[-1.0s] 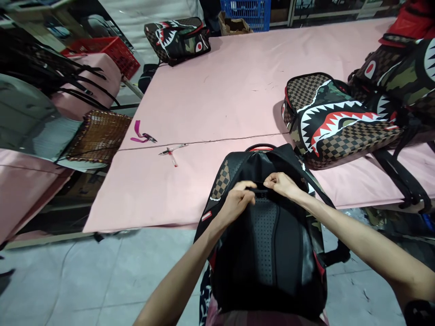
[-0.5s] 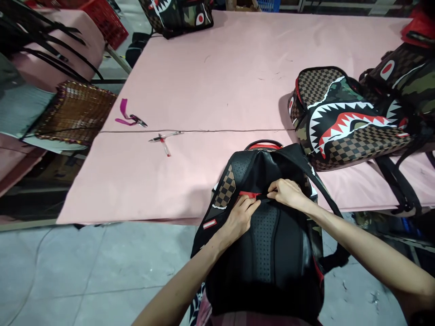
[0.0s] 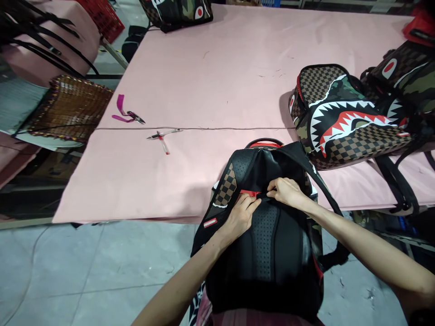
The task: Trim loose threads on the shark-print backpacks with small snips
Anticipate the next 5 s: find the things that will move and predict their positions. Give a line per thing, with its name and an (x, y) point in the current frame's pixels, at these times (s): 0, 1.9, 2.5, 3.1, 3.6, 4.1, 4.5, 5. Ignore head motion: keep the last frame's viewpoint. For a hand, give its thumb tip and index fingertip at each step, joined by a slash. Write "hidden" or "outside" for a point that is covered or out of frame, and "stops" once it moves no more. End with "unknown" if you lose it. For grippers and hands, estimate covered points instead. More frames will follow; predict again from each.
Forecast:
shark-print backpack with black padded back: (264, 234) hidden (266, 242) (261, 227) stops
small black thread snips: hidden (400, 280) (303, 299) (333, 234) (322, 232) stops
right hand: (269, 194)/(268, 193) (383, 270)/(370, 257) (295, 301)/(289, 277) (335, 240)/(337, 232) (329, 238)/(328, 234) (328, 237)/(323, 234) stops

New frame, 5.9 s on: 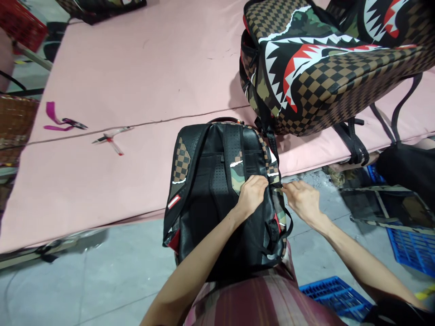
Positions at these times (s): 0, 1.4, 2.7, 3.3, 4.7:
shark-print backpack with black padded back: (225, 196) (229, 220) (233, 217) (234, 222) (234, 206)
small black thread snips: (279, 187) (301, 238) (304, 232) hidden (320, 210)
left hand: (265, 183)/(268, 185) (268, 197)/(260, 195) (268, 200)/(267, 193) (277, 215)/(274, 207) (298, 219)/(295, 217)
right hand: (286, 187)/(285, 186) (286, 241)/(286, 227) (291, 237)/(286, 224) (297, 205)/(293, 210) (310, 204)/(299, 202)

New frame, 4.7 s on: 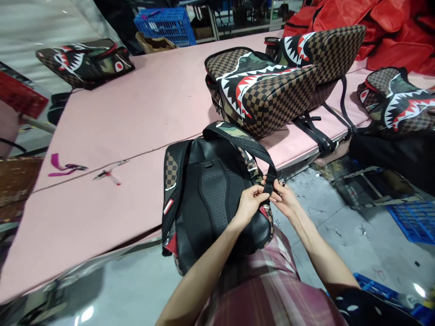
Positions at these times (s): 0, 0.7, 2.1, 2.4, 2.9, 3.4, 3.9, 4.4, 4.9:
shark-print backpack with black padded back: (214, 195) (214, 199) (215, 198) (215, 197) (217, 197) (217, 199) (199, 207) (192, 209) (199, 204)
small black thread snips: (282, 183) (281, 184) (287, 183) (290, 180) (291, 182) (276, 191) (241, 219) (196, 232) (173, 248)
left hand: (269, 195)/(267, 195) (266, 192)/(267, 197) (264, 187)/(264, 190) (261, 196)/(260, 207) (264, 201)/(269, 202) (166, 236)/(161, 231) (138, 217)/(155, 205) (152, 219)/(167, 206) (165, 219)/(181, 206)
right hand: (273, 180)/(267, 182) (268, 187)/(265, 187) (273, 187)/(277, 192) (278, 183)/(281, 187) (277, 183)/(284, 189) (258, 199)/(262, 188) (230, 223)/(234, 214) (193, 217)/(187, 211) (170, 229)/(171, 235)

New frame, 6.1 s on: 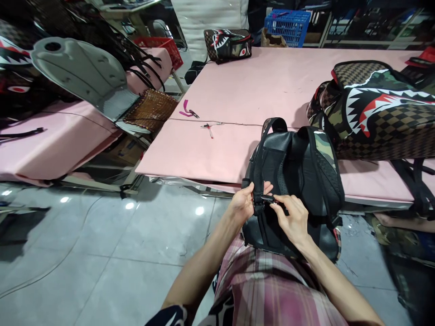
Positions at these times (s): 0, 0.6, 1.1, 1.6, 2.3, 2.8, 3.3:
small black thread snips: (268, 199) (284, 192) (267, 201) (272, 197) (262, 213) (250, 222) (258, 211)
left hand: (255, 184)/(265, 181) (254, 182)/(266, 180) (244, 178)/(256, 176) (243, 178)/(255, 175) (239, 177)/(250, 175) (235, 177)/(246, 173) (236, 176)/(246, 170)
right hand: (274, 204)/(272, 200) (273, 189)/(272, 200) (255, 202)/(255, 204) (256, 200)/(254, 196) (257, 209)/(251, 206) (250, 214)/(247, 215) (254, 203)/(248, 200)

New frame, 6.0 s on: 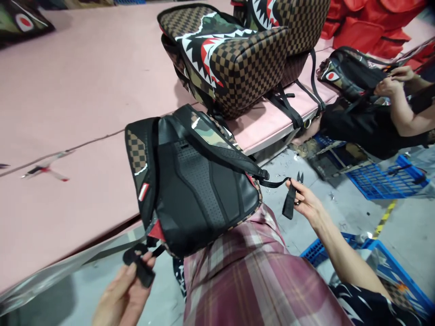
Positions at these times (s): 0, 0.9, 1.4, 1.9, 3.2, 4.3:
shark-print backpack with black padded back: (194, 179) (195, 177) (193, 180) (191, 183) (208, 160) (206, 159)
small black thread snips: (299, 184) (284, 174) (270, 185) (247, 194) (224, 219) (254, 192)
right hand: (289, 178)/(283, 185) (272, 179)/(271, 186) (260, 188)/(259, 184) (234, 206)/(244, 206) (225, 222)/(217, 218) (260, 190)/(253, 188)

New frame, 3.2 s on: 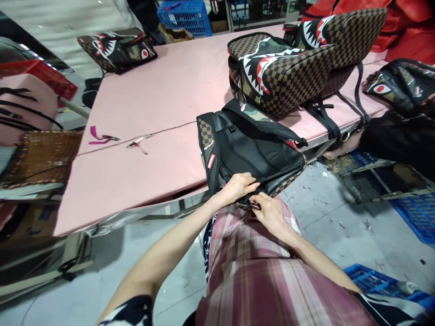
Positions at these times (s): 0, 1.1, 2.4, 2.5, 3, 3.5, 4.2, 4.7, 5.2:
small black thread snips: (254, 205) (284, 187) (267, 210) (268, 210) (270, 206) (270, 206) (272, 207) (279, 207) (273, 206)
left hand: (259, 185)/(254, 191) (255, 201)/(257, 190) (264, 190)/(258, 194) (266, 188)/(260, 193) (271, 187)/(267, 192) stops
right hand: (256, 207)/(249, 202) (291, 186)/(284, 183) (266, 214)/(266, 206) (267, 213)/(268, 209) (272, 209)/(274, 211) (272, 209)/(275, 213) (273, 209)/(275, 208) stops

